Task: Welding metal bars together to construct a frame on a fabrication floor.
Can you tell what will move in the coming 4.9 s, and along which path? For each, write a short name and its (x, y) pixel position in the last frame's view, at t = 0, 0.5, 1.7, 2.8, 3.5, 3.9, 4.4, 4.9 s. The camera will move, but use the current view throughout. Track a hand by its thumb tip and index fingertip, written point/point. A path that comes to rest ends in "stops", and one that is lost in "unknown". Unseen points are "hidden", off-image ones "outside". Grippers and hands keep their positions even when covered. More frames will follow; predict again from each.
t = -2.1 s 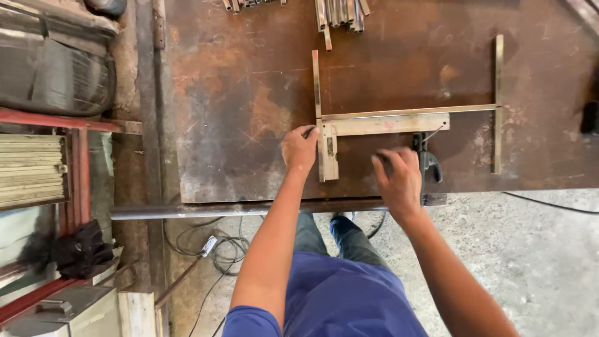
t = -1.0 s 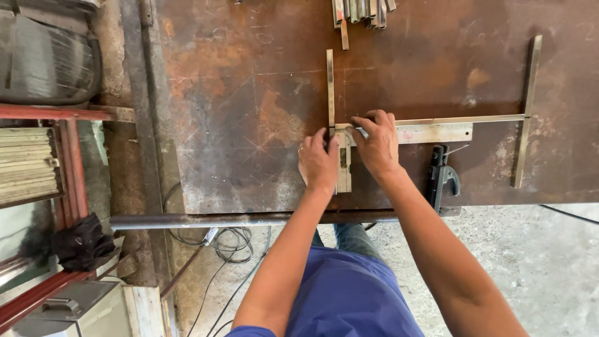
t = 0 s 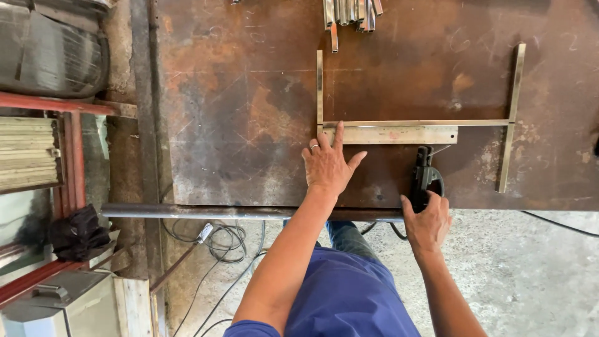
black welding electrode holder: (424, 180) (406, 167) (343, 152) stops
left hand: (366, 154)/(340, 123) (368, 159)/(339, 122) (349, 164)/(336, 144) (344, 158)/(339, 148) (345, 161)/(340, 150) (352, 162)/(341, 157) (353, 164)/(338, 145) (353, 163)/(337, 143)
right hand: (403, 199)/(427, 193) (386, 193)/(416, 164) (344, 166)/(352, 146) stops

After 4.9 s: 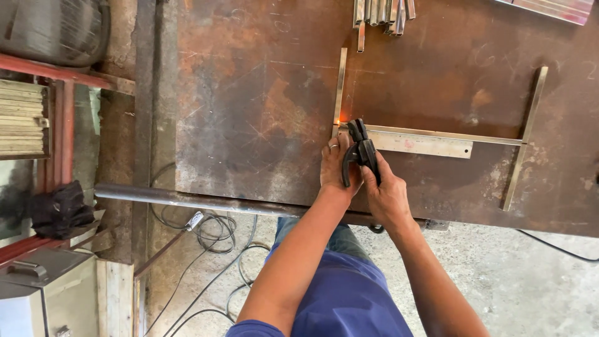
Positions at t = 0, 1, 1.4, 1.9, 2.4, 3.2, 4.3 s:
black welding electrode holder: (362, 154) (365, 154) (367, 153) (375, 157) (441, 188) (456, 189) hidden
left hand: (363, 167)/(349, 145) (359, 166)/(354, 154) (360, 164)/(352, 158) (370, 160)/(353, 126) (381, 164)/(355, 126) (324, 251)/(315, 236) outside
right hand: (363, 169)/(372, 151) (364, 169)/(373, 150) (365, 169)/(374, 152) (374, 175)/(384, 159) (433, 207)/(448, 189) (434, 202)/(456, 187) (229, 275)/(215, 271)

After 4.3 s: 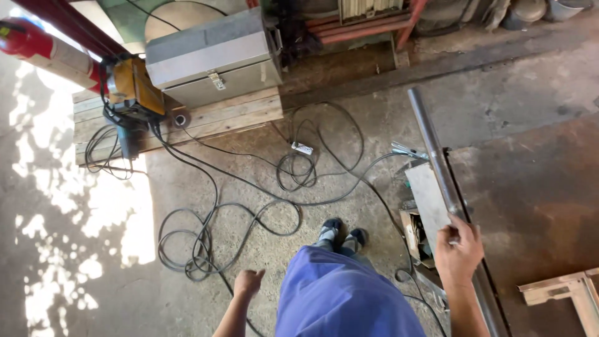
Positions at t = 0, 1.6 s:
left hand: (263, 269)/(258, 282) (231, 242)/(225, 246)
right hand: (448, 229)/(451, 216) (354, 286)/(358, 281)

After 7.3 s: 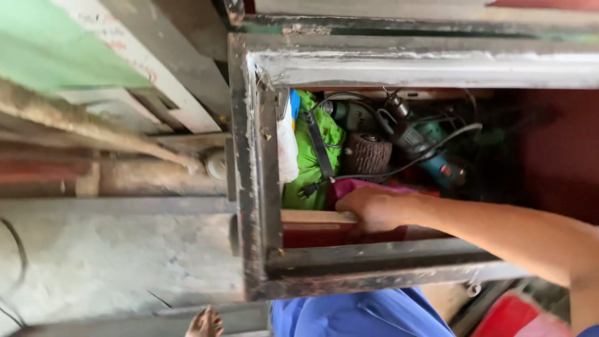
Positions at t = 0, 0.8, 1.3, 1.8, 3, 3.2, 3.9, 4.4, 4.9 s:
pink and white E6013 electrode box: (337, 225) (391, 129) (407, 116) stops
yellow Nihonweld 308 electrode pack: hidden (400, 232) (400, 232) (422, 222) (489, 139) (479, 151) (450, 149) (487, 136) (323, 202)
yellow Nihonweld electrode pack with open end: hidden hidden hidden hidden (378, 231) (378, 231) (378, 231) (378, 231) (320, 230)
left hand: (220, 309)/(222, 309) (250, 335)/(250, 335) (281, 298)/(264, 289) (359, 235)/(350, 219) (403, 184)/(397, 183) (413, 178)/(404, 186) (415, 102)/(403, 114) (412, 170)/(374, 160) (300, 296)/(259, 271)
right hand: (355, 233)/(348, 219) (373, 119)/(369, 100) (362, 218)/(359, 212) (438, 239)/(427, 222) (440, 200)/(421, 191) (467, 155)/(443, 134) (460, 140)/(446, 128) (443, 187)/(423, 165) (352, 229)/(350, 231)

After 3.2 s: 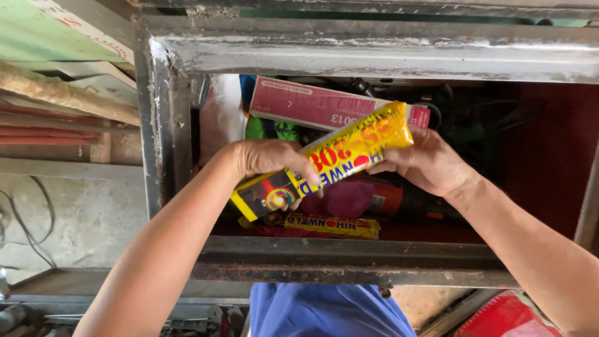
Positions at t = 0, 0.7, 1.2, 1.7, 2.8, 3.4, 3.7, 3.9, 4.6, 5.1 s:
pink and white E6013 electrode box: (332, 106) (332, 106) (332, 106) (332, 106) (332, 106) (332, 106) (332, 106) (332, 106) (332, 118) (340, 149)
yellow Nihonweld 308 electrode pack: (325, 161) (322, 154) (310, 148) (168, 201) (140, 270) (193, 284) (210, 302) (211, 306) (205, 271) (204, 268)
yellow Nihonweld electrode pack with open end: (314, 226) (314, 226) (314, 226) (275, 217) (357, 174) (337, 156) (328, 162) (319, 214) (207, 287) (206, 287)
pink plastic bag: (337, 199) (337, 199) (337, 199) (337, 199) (304, 184) (320, 205) stops
left hand: (314, 179)/(316, 185) (311, 98)/(330, 108) (312, 171)/(288, 155) (163, 285)/(134, 258) (166, 314)/(165, 296) (208, 290)/(213, 284) (221, 293)/(233, 288) (216, 283)/(238, 287) outside/(230, 300) outside/(228, 298)
right hand: (390, 156)/(377, 131) (395, 138)/(387, 124) (369, 188)/(359, 162) (305, 219)/(306, 220) (336, 161)/(331, 147) (320, 130)/(317, 137) (318, 137)/(312, 143) (319, 190)/(314, 166) (316, 148)/(322, 93) (323, 134)/(322, 119)

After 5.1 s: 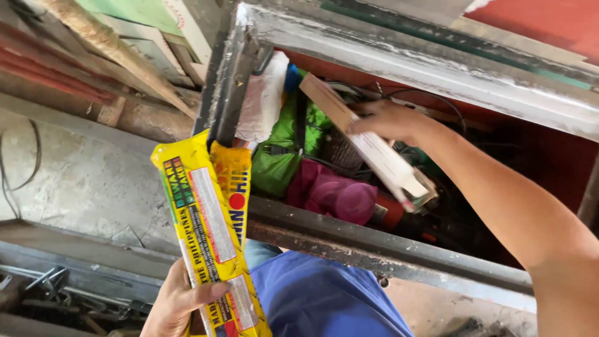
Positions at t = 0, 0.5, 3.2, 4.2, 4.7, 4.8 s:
pink and white E6013 electrode box: (367, 142) (364, 126) hidden hidden hidden hidden
yellow Nihonweld 308 electrode pack: (233, 206) (231, 197) outside outside outside outside
yellow Nihonweld electrode pack with open end: (211, 242) (209, 238) outside outside outside outside
left hand: (220, 292)/(229, 258) (218, 287)/(227, 253) outside outside outside outside
right hand: (353, 127)/(352, 118) (355, 93)/(344, 111) (168, 29)/(169, 23) outside outside outside

